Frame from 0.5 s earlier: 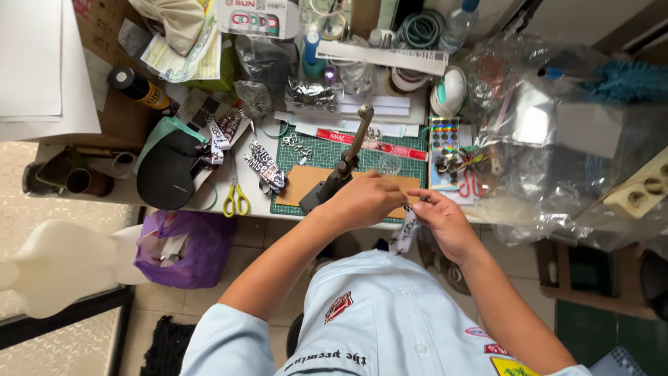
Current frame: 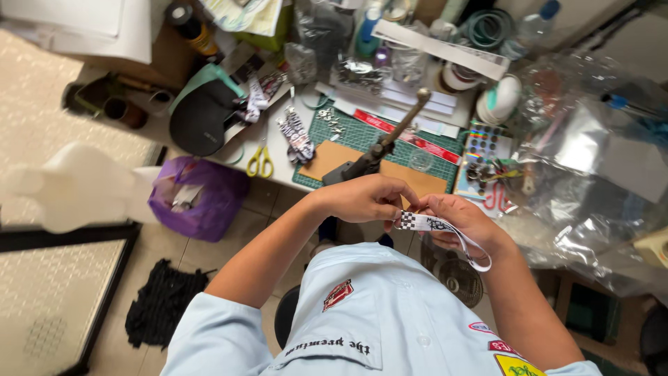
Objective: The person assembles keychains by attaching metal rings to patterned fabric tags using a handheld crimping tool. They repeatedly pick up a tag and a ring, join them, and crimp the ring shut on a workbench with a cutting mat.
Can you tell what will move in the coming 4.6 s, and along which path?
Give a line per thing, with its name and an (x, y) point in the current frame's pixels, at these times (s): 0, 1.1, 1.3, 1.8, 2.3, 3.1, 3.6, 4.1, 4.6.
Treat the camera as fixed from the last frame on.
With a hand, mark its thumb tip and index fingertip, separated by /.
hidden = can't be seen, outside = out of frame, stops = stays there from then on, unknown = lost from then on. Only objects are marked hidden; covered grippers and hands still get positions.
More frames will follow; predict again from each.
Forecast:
white fabric tag with black print and checkered end: (440, 227) (255, 102) (261, 98) (274, 117) (273, 110) (266, 84) (270, 110) (301, 122) (258, 89)
left hand: (397, 216)/(417, 208) (252, 69)/(257, 64) (243, 78)/(246, 74) (263, 113)/(273, 111) (263, 95)/(271, 82) (263, 83)/(264, 89) (261, 120)/(262, 121) (285, 127)/(285, 138) (265, 86)/(269, 90)
right hand: (434, 200)/(416, 210) (258, 120)/(258, 127) (287, 134)/(289, 141) (402, 227)/(394, 225) (384, 212)/(378, 210) (319, 167)/(323, 156) (285, 146)/(288, 134) (298, 150)/(304, 140) (318, 182)/(324, 180)

